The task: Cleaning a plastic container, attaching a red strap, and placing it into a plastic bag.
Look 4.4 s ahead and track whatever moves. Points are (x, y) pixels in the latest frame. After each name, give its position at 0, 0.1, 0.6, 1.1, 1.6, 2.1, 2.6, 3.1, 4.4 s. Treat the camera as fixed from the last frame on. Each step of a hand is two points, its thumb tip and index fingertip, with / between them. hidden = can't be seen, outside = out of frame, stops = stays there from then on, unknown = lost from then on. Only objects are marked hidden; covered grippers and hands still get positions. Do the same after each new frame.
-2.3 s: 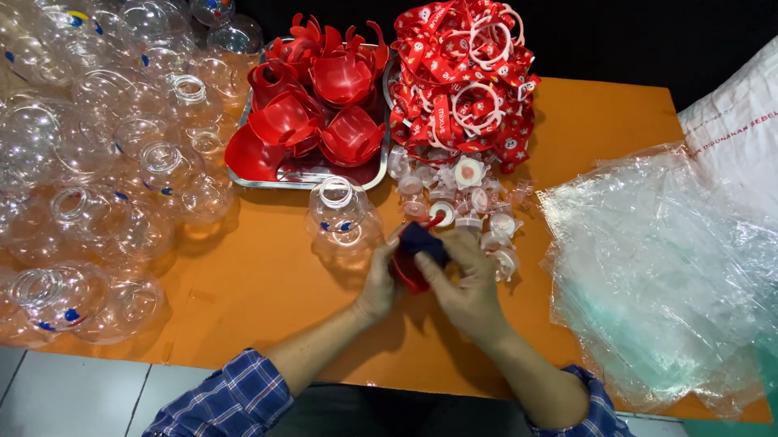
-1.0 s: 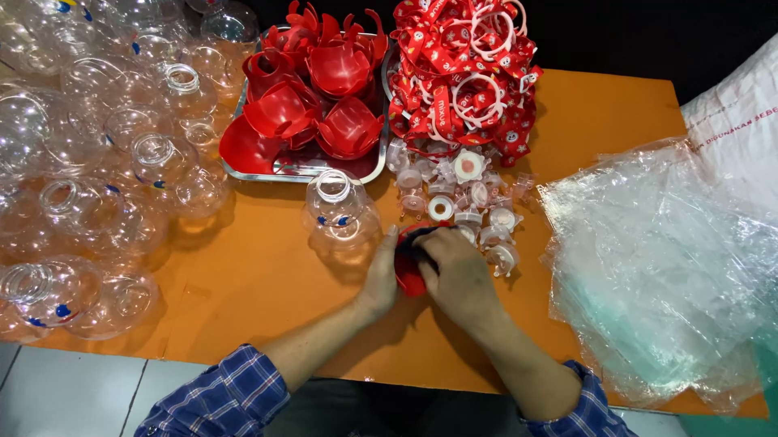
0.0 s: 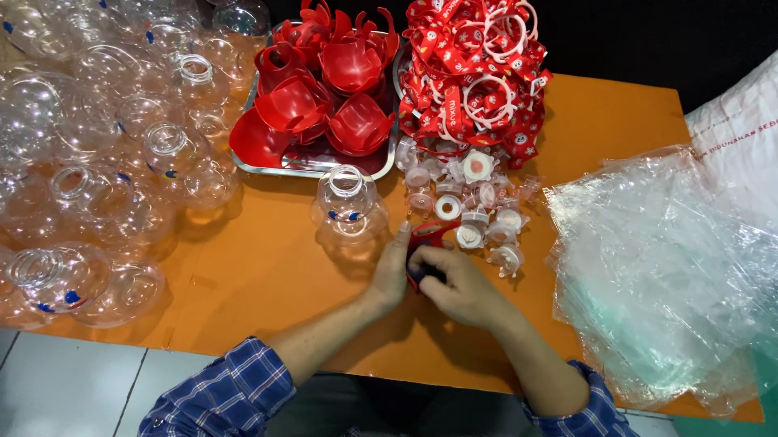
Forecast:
red plastic cape-shaped clip: (425, 243) (424, 243) (427, 243) (423, 268) (420, 263) (420, 238) (428, 250) (427, 248) (408, 227)
navy blue cloth: (423, 271) (427, 267) (435, 267) (438, 241) (449, 233) (415, 265) (409, 279) (412, 271) (429, 183)
left hand: (416, 216)/(448, 237) (414, 217)/(443, 236) (413, 216)/(445, 228) (407, 228)/(434, 240) (405, 222)/(436, 227) (401, 220)/(426, 219) (397, 225)/(431, 229) (414, 225)/(444, 235) (411, 210)/(418, 228)
right hand: (421, 284)/(411, 279) (424, 279)/(418, 276) (416, 278)/(407, 271) (425, 237)/(427, 230) (433, 252)/(427, 238) (402, 274)/(395, 254) (401, 304)/(412, 257) (412, 292)/(410, 263) (400, 276)/(401, 239)

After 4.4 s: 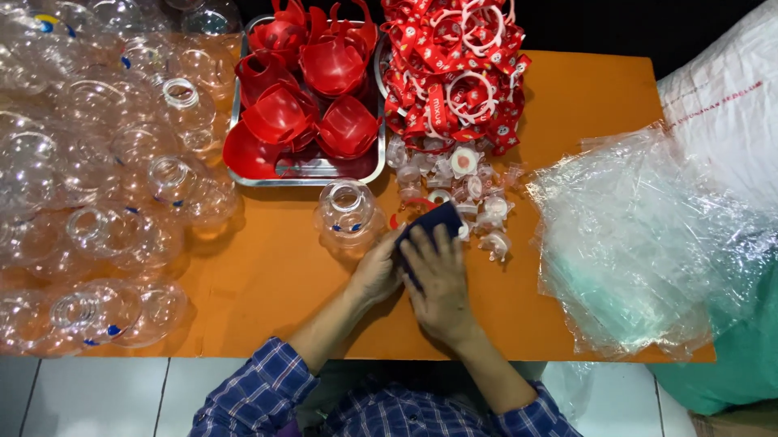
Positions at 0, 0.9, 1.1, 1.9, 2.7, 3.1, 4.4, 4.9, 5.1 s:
red plastic cape-shaped clip: (406, 231) (432, 233) (433, 246) (418, 289) (420, 311) (434, 320) (410, 259) (376, 242) (372, 236)
navy blue cloth: (430, 233) (455, 272) stops
clear snowman-shaped bottle: (348, 220) (348, 220) (348, 220) (337, 216) (379, 275) (380, 296) (401, 251) (376, 236) (373, 230)
left hand: (408, 214)/(416, 231) (410, 216)/(428, 228) (406, 245)/(423, 247) (366, 225)/(293, 191) (402, 294)/(379, 239) (393, 326)/(391, 259) (405, 283)/(378, 221) (398, 282)/(364, 216) (390, 272)/(350, 206)
right hand: (403, 274)/(401, 242) (435, 310)/(439, 257) (446, 296)/(459, 270) (445, 259)/(434, 275) (430, 263)/(429, 294) (422, 262)/(430, 293) (396, 298)/(418, 224) (400, 262)/(388, 213) (391, 254)/(388, 197)

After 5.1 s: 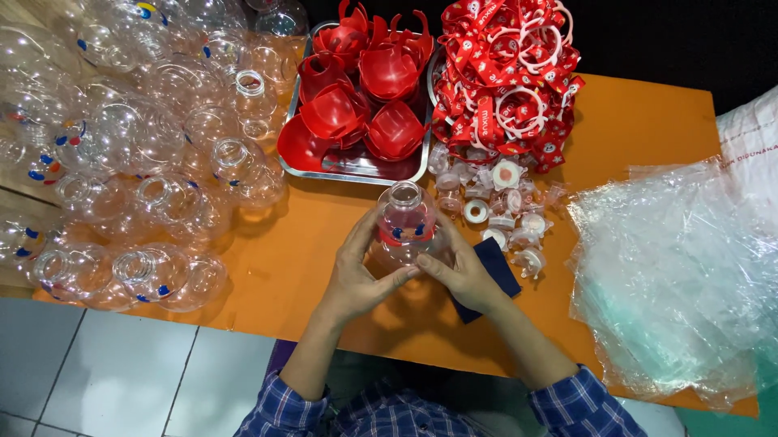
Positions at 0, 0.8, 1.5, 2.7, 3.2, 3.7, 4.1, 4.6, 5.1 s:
red plastic cape-shaped clip: (405, 235) (399, 225) (413, 209) stops
red strap with pink ring: (540, 46) (540, 46) (540, 46) (540, 46) (540, 46) (554, 50) outside (630, 12) outside
left hand: (419, 272)/(388, 203) (412, 274)/(386, 209) (395, 257)/(364, 202) (409, 268)/(375, 208) (382, 225)/(381, 187) (499, 133)/(512, 92) (496, 133)/(507, 90) (530, 90)/(503, 98) (541, 56)/(538, 62)
right hand: (421, 255)/(424, 200) (408, 269)/(429, 214) (435, 304)/(448, 274) (494, 217)/(503, 198) (544, 100)/(561, 87) (543, 54)/(553, 51) outside outside/(641, 0) outside

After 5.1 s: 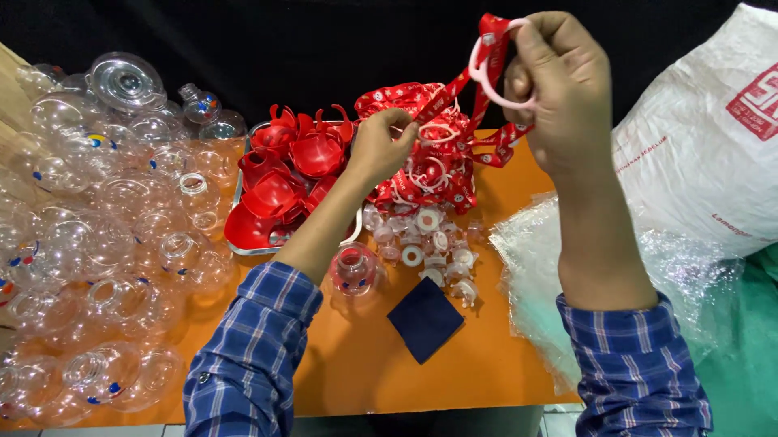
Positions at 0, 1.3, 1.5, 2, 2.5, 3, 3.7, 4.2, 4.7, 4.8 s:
red strap with pink ring: (496, 79) (459, 270) (447, 290) (437, 317) (426, 331) (422, 330) (417, 323) (414, 313) stops
left hand: (415, 125)/(416, 129) (450, 239)/(462, 239) (439, 290)/(445, 261) (410, 293)/(420, 281) (408, 306)/(409, 292) (409, 326)/(411, 324) (398, 314)/(393, 315) (414, 318)/(410, 317) stops
right hand: (523, 29)/(518, 40) (464, 234)/(455, 235) (460, 257)/(454, 259) (461, 282)/(449, 285) (442, 296)/(430, 303) (435, 298)/(420, 301) (440, 307)/(428, 328) (444, 289)/(424, 318) (430, 288)/(428, 321) (429, 292)/(425, 318)

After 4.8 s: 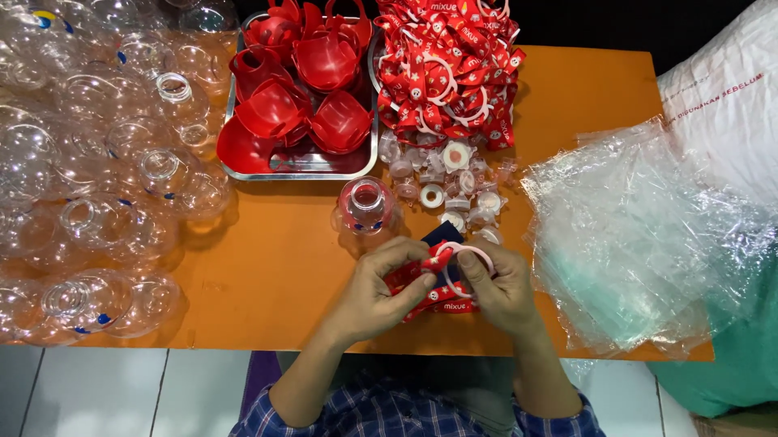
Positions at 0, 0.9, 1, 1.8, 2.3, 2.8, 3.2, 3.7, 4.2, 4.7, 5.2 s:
red strap with pink ring: (447, 276) (436, 280) (434, 281) (442, 283) (442, 278) (428, 282) stops
left hand: (435, 277)/(432, 274) (426, 293)/(419, 293) (421, 292)/(414, 292) (445, 296)/(424, 271) (444, 277)/(430, 278) (421, 279)/(421, 275) (430, 277)/(425, 274) (431, 286)/(420, 290) (418, 271)/(409, 261) (431, 278)/(425, 265) (426, 284)/(423, 271)
right hand: (461, 250)/(452, 278) (461, 271)/(443, 260) (458, 269)/(445, 261) (463, 263)/(452, 270) (460, 264)/(448, 262) (441, 276)/(434, 268) (439, 292)/(431, 275) (444, 276)/(441, 271) (420, 295)/(422, 262) (436, 277)/(430, 271) (432, 284)/(425, 261)

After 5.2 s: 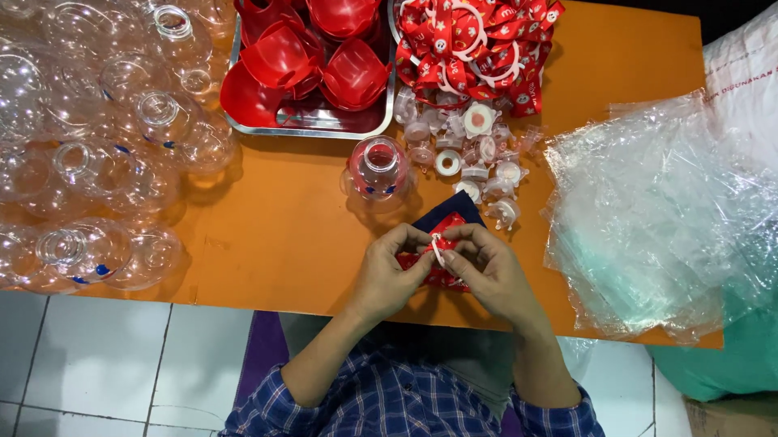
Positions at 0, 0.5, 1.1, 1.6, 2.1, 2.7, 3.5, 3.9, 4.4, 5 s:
red strap with pink ring: (441, 252) (444, 257) (442, 258) (437, 257) (426, 254) (457, 260) (467, 244) (483, 249) (489, 258) (418, 240)
left hand: (438, 255)/(436, 242) (432, 250)/(437, 245) (440, 261)/(433, 259) (423, 249)/(418, 249) (411, 244)/(400, 247) (441, 265)/(440, 237) (426, 241)/(437, 202) (439, 250)/(443, 248) (453, 261)/(471, 251) (304, 248)/(323, 240)
right hand: (444, 256)/(439, 231) (441, 253)/(440, 233) (442, 264)/(444, 240) (452, 261)/(468, 237) (427, 266)/(426, 245) (495, 224)/(452, 252) (524, 228)/(530, 249) (527, 236)/(547, 256) (537, 230)/(553, 251) (555, 216)/(552, 253)

